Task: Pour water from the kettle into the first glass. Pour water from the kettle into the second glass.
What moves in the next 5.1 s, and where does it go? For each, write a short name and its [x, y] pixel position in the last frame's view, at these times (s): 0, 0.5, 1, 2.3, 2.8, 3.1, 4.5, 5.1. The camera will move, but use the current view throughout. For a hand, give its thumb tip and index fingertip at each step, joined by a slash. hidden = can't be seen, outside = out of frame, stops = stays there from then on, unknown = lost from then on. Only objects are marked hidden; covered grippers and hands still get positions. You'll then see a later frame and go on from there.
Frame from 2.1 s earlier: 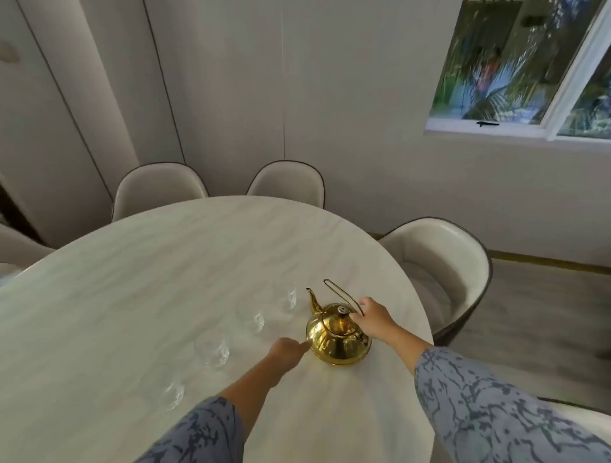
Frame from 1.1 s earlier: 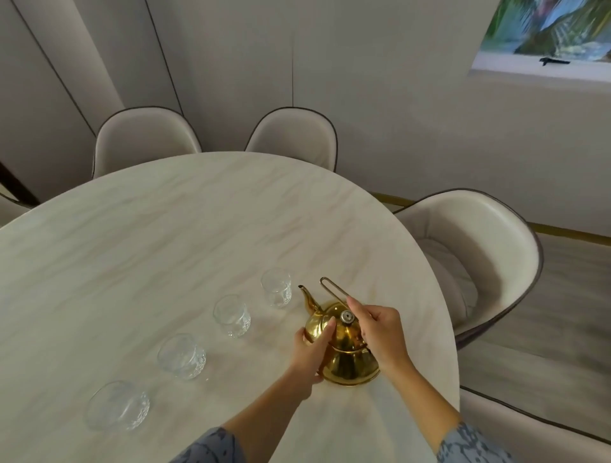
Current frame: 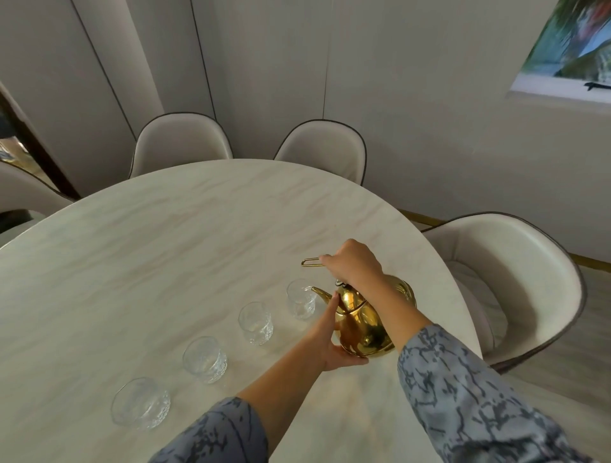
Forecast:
golden kettle: [368, 317] [376, 314] [382, 311] [363, 331] [342, 339] [325, 351] [329, 343] [335, 338]
left hand: [347, 289]/[349, 323] [350, 288]/[357, 322] [354, 285]/[359, 318] [346, 296]/[335, 325] [323, 300]/[314, 328] [306, 317]/[302, 344] [293, 310]/[313, 346] [296, 308]/[319, 342]
right hand: [326, 256]/[340, 266] [327, 253]/[337, 257] [330, 250]/[340, 256] [331, 261]/[345, 283] [318, 270]/[337, 298] [289, 282]/[306, 305] [266, 273]/[278, 280] [269, 268]/[280, 276]

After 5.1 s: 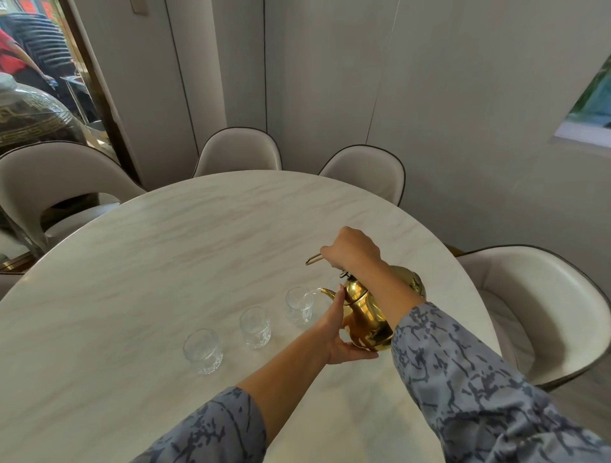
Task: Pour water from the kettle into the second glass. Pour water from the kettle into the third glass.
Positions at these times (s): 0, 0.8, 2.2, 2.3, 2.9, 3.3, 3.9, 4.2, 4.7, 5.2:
golden kettle: [380, 307] [361, 324] [312, 356] [313, 355] [319, 342] [320, 339] [319, 338] [315, 345] [300, 357] [285, 362]
left hand: [348, 282]/[361, 318] [339, 293]/[335, 326] [289, 322]/[291, 356] [288, 321]/[294, 356] [289, 314]/[300, 349] [289, 312]/[303, 345] [287, 311]/[304, 345] [284, 315]/[296, 351] [279, 319]/[281, 350] [267, 322]/[270, 352]
right hand: [330, 249]/[339, 254] [327, 262]/[339, 275] [273, 288]/[284, 300] [272, 286]/[283, 296] [271, 273]/[282, 282] [269, 269]/[279, 278] [268, 271]/[277, 280] [263, 277]/[273, 288] [271, 285]/[281, 302] [266, 292]/[275, 318]

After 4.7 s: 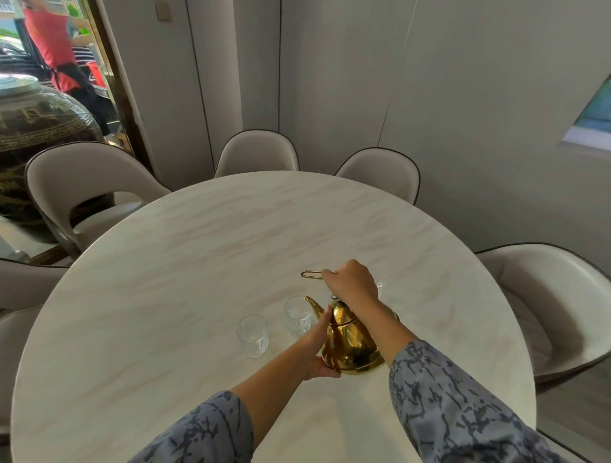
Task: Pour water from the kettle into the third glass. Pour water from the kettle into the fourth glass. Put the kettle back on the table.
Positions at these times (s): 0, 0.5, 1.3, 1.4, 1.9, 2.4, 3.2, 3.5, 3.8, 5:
golden kettle: [354, 336] [342, 341] [311, 353] [309, 353] [311, 349] [313, 347] [323, 340] [323, 357] [323, 370] [445, 321]
left hand: [335, 302]/[330, 333] [325, 305]/[320, 335] [288, 325]/[293, 357] [288, 323]/[292, 355] [285, 318]/[295, 348] [286, 315]/[290, 345] [290, 311]/[294, 347] [299, 322]/[303, 356] [304, 329]/[294, 356] [428, 318]/[409, 321]
right hand: [325, 271]/[336, 287] [324, 277]/[336, 300] [266, 292]/[278, 301] [263, 290]/[274, 299] [258, 285]/[269, 292] [257, 282]/[267, 288] [261, 279]/[272, 282] [274, 288]/[283, 300] [293, 293]/[305, 315] [451, 282]/[453, 306]

